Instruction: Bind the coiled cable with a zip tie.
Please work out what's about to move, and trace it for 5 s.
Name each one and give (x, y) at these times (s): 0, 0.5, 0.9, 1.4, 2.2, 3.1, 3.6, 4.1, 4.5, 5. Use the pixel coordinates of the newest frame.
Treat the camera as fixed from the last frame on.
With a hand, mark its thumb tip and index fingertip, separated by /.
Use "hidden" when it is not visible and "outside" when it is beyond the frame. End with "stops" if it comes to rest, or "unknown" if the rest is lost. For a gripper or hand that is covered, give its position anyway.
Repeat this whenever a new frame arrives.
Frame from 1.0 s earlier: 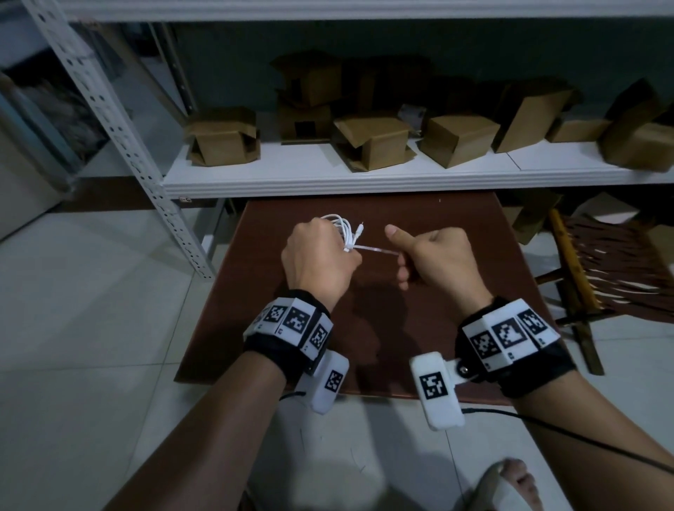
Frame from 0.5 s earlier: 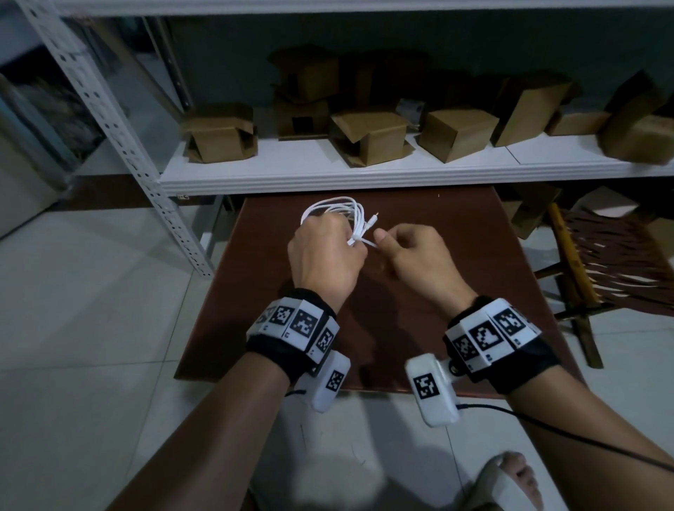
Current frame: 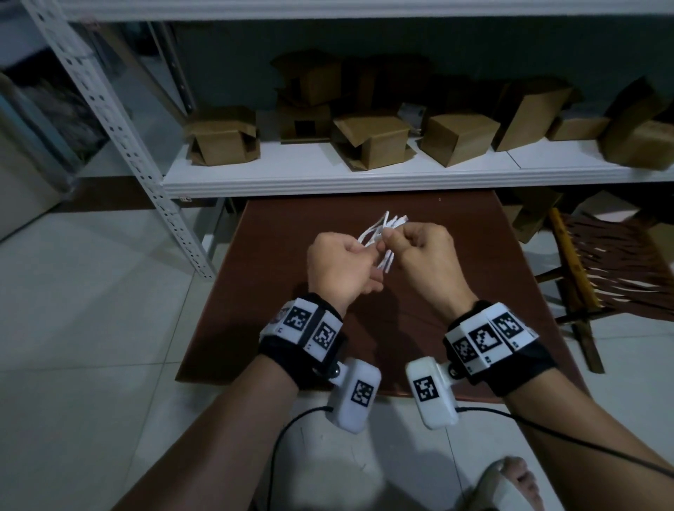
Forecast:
white coiled cable: (379, 231) (370, 212) (363, 210) (346, 208) (379, 228) (354, 200) (343, 171) (342, 185) (383, 188) (353, 215)
white zip tie: (388, 256) (381, 228) (376, 232) (367, 222) hidden hidden hidden (368, 220) (401, 209) (395, 217)
left hand: (381, 243)/(373, 262) (378, 230)/(377, 237) (374, 238)/(376, 241) (365, 227)/(368, 230) (372, 245)/(381, 249) (374, 234)/(384, 238) (362, 215)/(377, 218) (359, 204)/(374, 217) (335, 195)/(365, 224) (339, 191)/(354, 217)
right hand: (385, 227)/(383, 252) (382, 230)/(376, 249) (377, 236)/(372, 259) (369, 225)/(368, 253) (370, 234)/(373, 263) (377, 232)/(383, 262) (373, 224)/(376, 254) (376, 223)/(367, 238) (408, 212)/(403, 232) (406, 222)/(404, 241)

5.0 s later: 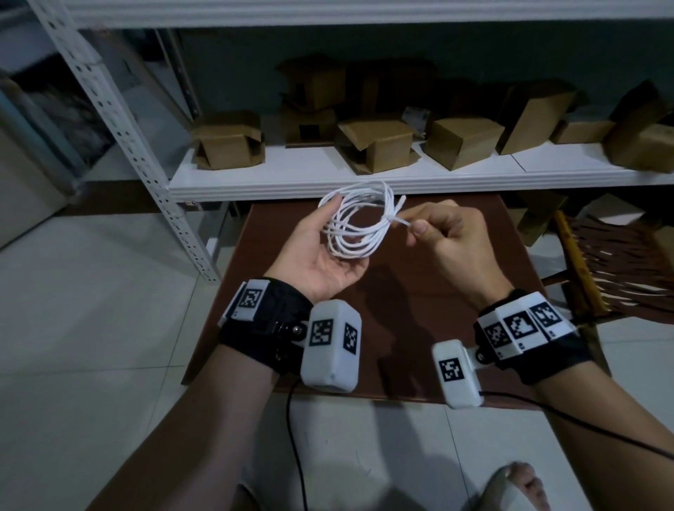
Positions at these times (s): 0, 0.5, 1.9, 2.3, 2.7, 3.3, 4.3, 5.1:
white coiled cable: (360, 219) (348, 226) (388, 251) (389, 254) (394, 270) (388, 271) (375, 259) (383, 294)
white zip tie: (402, 221) (401, 226) (417, 201) (418, 189) (411, 201) (408, 203) (373, 202) (378, 229)
left hand: (346, 195)/(361, 222) (314, 196)/(331, 220) (383, 203)/(378, 237) (371, 206)/(360, 238) (372, 228)/(385, 247) (375, 208)/(366, 246) (340, 207)/(353, 237) (357, 247)/(353, 258)
right hand: (414, 226)/(411, 245) (416, 220)/(412, 238) (404, 216)/(393, 234) (410, 211)/(392, 231) (407, 224)/(401, 245) (411, 207)/(413, 245) (395, 227)/(395, 253) (401, 273)/(404, 291)

